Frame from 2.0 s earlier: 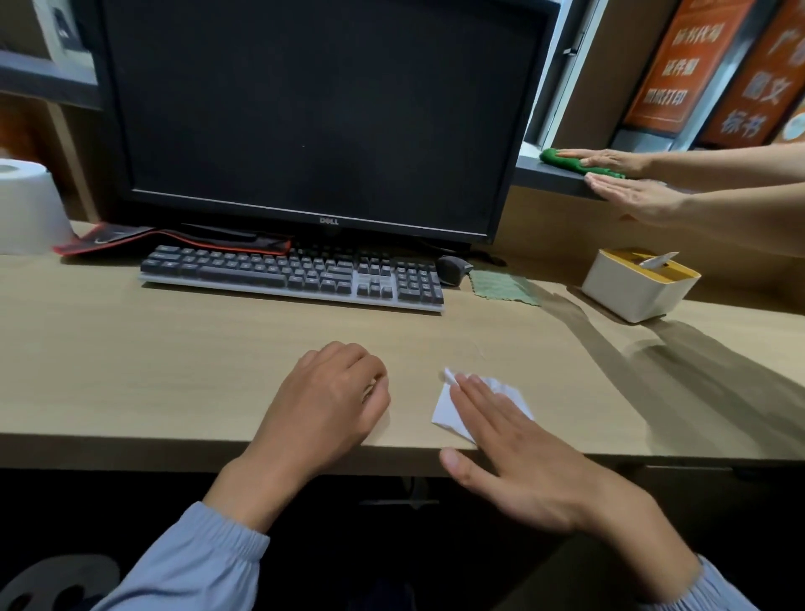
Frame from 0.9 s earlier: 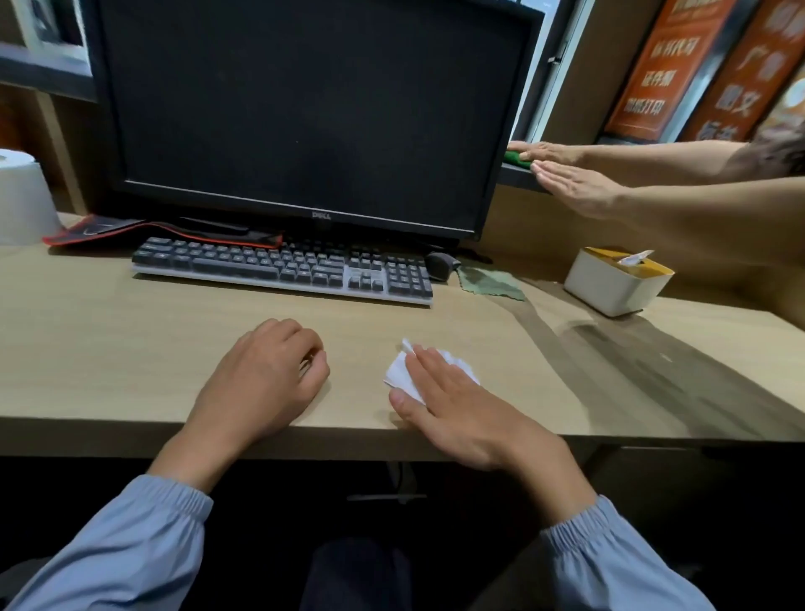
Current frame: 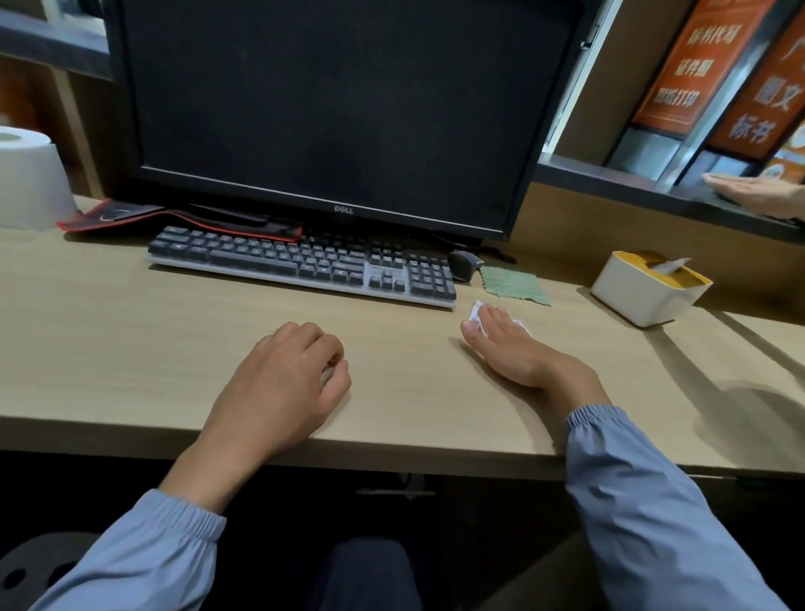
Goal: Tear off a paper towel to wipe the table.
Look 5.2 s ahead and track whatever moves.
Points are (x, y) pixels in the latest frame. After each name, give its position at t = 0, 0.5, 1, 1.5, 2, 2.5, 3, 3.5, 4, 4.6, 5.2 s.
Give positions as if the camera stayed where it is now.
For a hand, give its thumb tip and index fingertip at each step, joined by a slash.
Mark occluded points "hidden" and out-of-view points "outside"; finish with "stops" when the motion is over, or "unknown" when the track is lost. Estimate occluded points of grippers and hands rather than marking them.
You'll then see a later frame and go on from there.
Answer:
white paper towel: (497, 324) (476, 329) (413, 329) (388, 363) (375, 321) (375, 322) (385, 329) (389, 332) (352, 322) (246, 305) (278, 305)
left hand: (340, 364)/(333, 364) (339, 361)/(334, 363) (338, 362)/(332, 361) (307, 356)/(313, 347) (304, 350)/(312, 345) (355, 323)/(362, 303) (359, 331)/(362, 342) (404, 336)/(402, 320) (363, 330)/(367, 299) (274, 322)/(277, 288) (291, 318)/(305, 293)
right hand: (461, 323)/(477, 308) (435, 345)/(453, 310) (366, 348)/(391, 310) (346, 408)/(361, 346) (330, 337)/(351, 303) (378, 330)/(378, 293) (392, 299)/(393, 254) (413, 321)/(396, 305) (384, 348)/(375, 350) (353, 340)/(344, 361) (333, 345)/(339, 320)

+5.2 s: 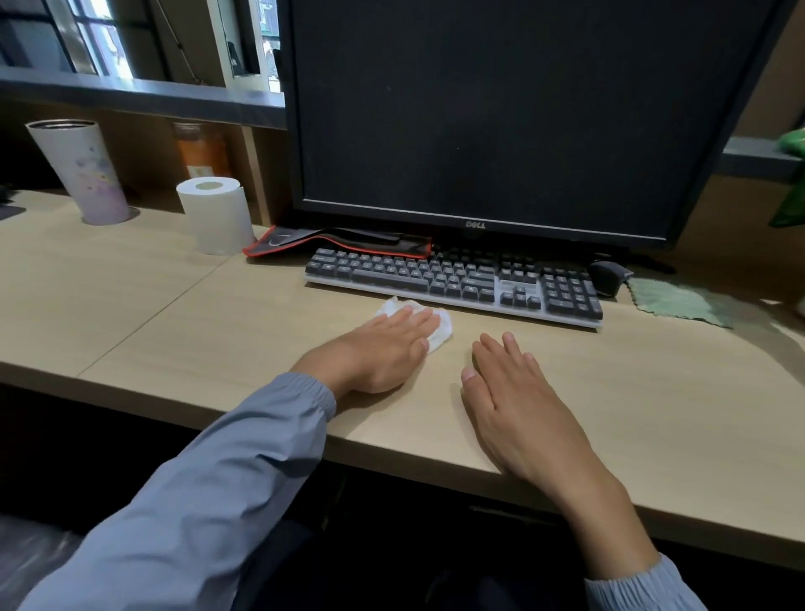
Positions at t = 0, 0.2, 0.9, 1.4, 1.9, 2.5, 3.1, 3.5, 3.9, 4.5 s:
white paper towel: (414, 322) (366, 312) (271, 285) (246, 276) (219, 303) (331, 335) (310, 339) (305, 329) (311, 335) (369, 328)
left hand: (426, 336)/(438, 310) (376, 323)/(389, 298) (281, 291)/(291, 272) (255, 281)/(266, 262) (234, 318)/(246, 291) (364, 371)/(367, 326) (258, 333)/(266, 320) (220, 331)/(238, 311) (242, 325)/(241, 325) (268, 341)/(268, 332)
right hand: (472, 368)/(474, 340) (443, 355)/(452, 322) (347, 341)/(357, 315) (347, 340)/(353, 334) (344, 342)/(353, 336) (385, 336)/(384, 306) (290, 366)/(304, 319) (256, 368)/(275, 319) (267, 366)/(275, 325) (318, 361)/(336, 320)

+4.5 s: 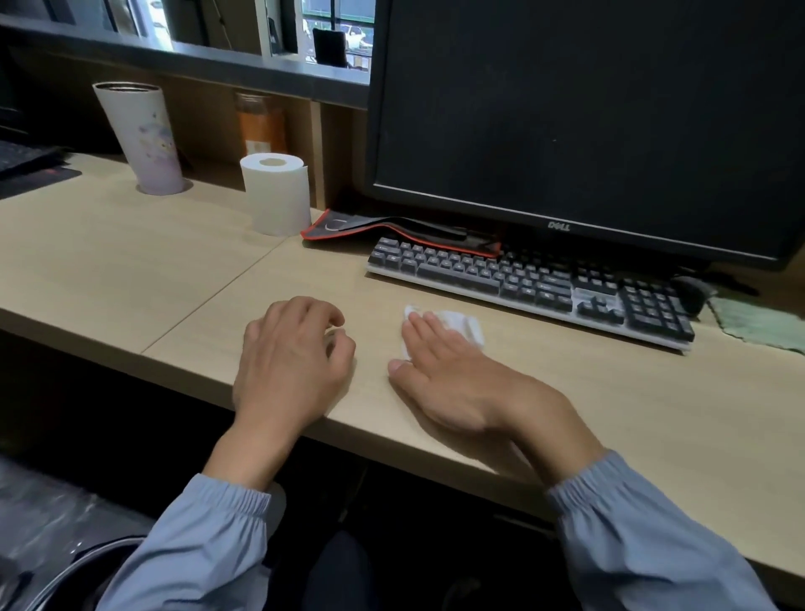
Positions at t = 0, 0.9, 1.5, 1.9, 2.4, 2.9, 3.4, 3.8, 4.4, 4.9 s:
white paper towel: (444, 330) (667, 389) (614, 358) (658, 410) (679, 375) (767, 490) (716, 384) (784, 474) (744, 391) outside
left hand: (337, 333)/(335, 323) (528, 384)/(516, 372) (526, 391)/(513, 375) (534, 387)/(517, 374) (586, 403)/(562, 390) (590, 411)/(562, 390) (583, 410)/(560, 386) (583, 411)/(556, 389) (587, 412)/(559, 389) (579, 413)/(554, 389)
right hand: (392, 361)/(405, 317) (614, 400)/(610, 357) (563, 368)/(571, 333) (605, 438)/(600, 383) (629, 376)/(627, 344) (706, 537)/(685, 448) (668, 381)/(660, 351) (725, 500)/(704, 431) (684, 387)/(691, 356) (766, 548)/(751, 463)

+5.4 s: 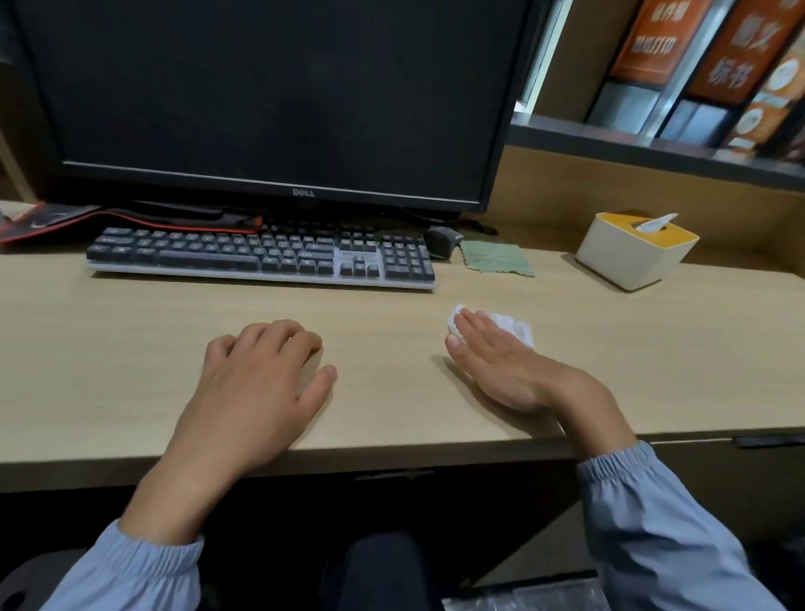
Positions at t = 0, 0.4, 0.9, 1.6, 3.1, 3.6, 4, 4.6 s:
white paper towel: (492, 330) (475, 289) (539, 394) (500, 290) (527, 295) (545, 319) (578, 405) (493, 372)
right hand: (451, 340)/(457, 311) (444, 299)/(447, 281) (502, 441)/(493, 377) (464, 291)/(468, 276) (501, 292)/(495, 301) (505, 327)/(510, 304) (532, 451)/(532, 380) (452, 403)/(448, 354)

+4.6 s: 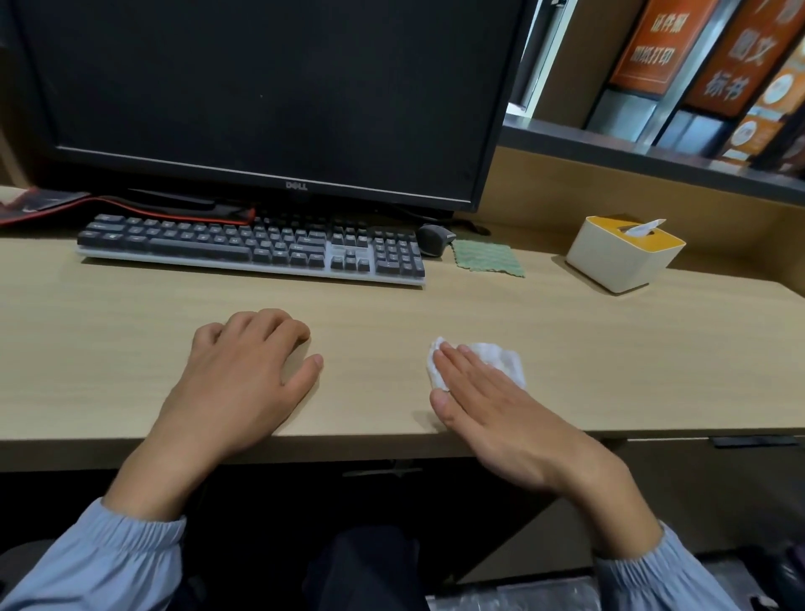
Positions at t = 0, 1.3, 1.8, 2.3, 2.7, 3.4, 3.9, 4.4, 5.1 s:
white paper towel: (477, 367) (462, 385) (429, 340) (413, 295) (407, 331) (400, 392) (359, 291) (331, 354) (302, 321)
left hand: (314, 355)/(304, 342) (316, 352)/(307, 334) (315, 353)/(306, 337) (314, 351)/(306, 334) (314, 351)/(305, 332) (315, 349)/(308, 331) (298, 340)/(302, 332) (263, 332)/(281, 320) (200, 316)/(212, 308)
right hand: (435, 395)/(434, 349) (431, 444)/(418, 369) (401, 367)/(391, 327) (384, 300)/(381, 283) (362, 363)/(370, 316) (351, 448)/(353, 374) (324, 305)/(325, 279) (277, 415)/(289, 343) (250, 345)/(262, 307)

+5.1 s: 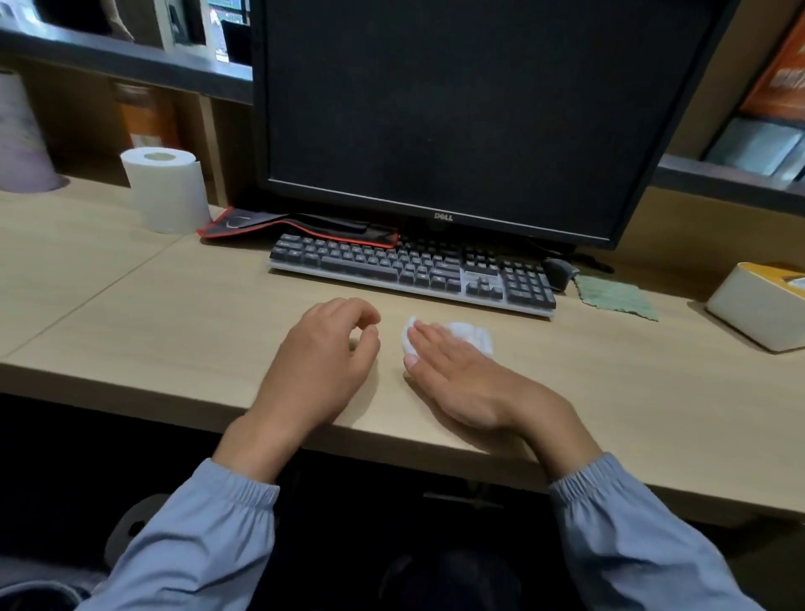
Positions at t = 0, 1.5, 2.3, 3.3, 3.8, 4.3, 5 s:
white paper towel: (449, 341) (380, 299) (334, 381) (244, 361) (295, 293) (252, 344) (238, 285)
left hand: (373, 327)/(379, 321) (302, 327)/(310, 321) (284, 317)/(301, 307) (274, 378)/(303, 344) (325, 304)/(335, 283) (287, 368)/(303, 327) (258, 289)/(280, 271)
right hand: (408, 358)/(410, 324) (339, 311)/(347, 295) (344, 396)/(328, 335) (355, 363)/(355, 335) (350, 364)/(353, 328) (348, 351)/(352, 353) (329, 345)/(329, 337)

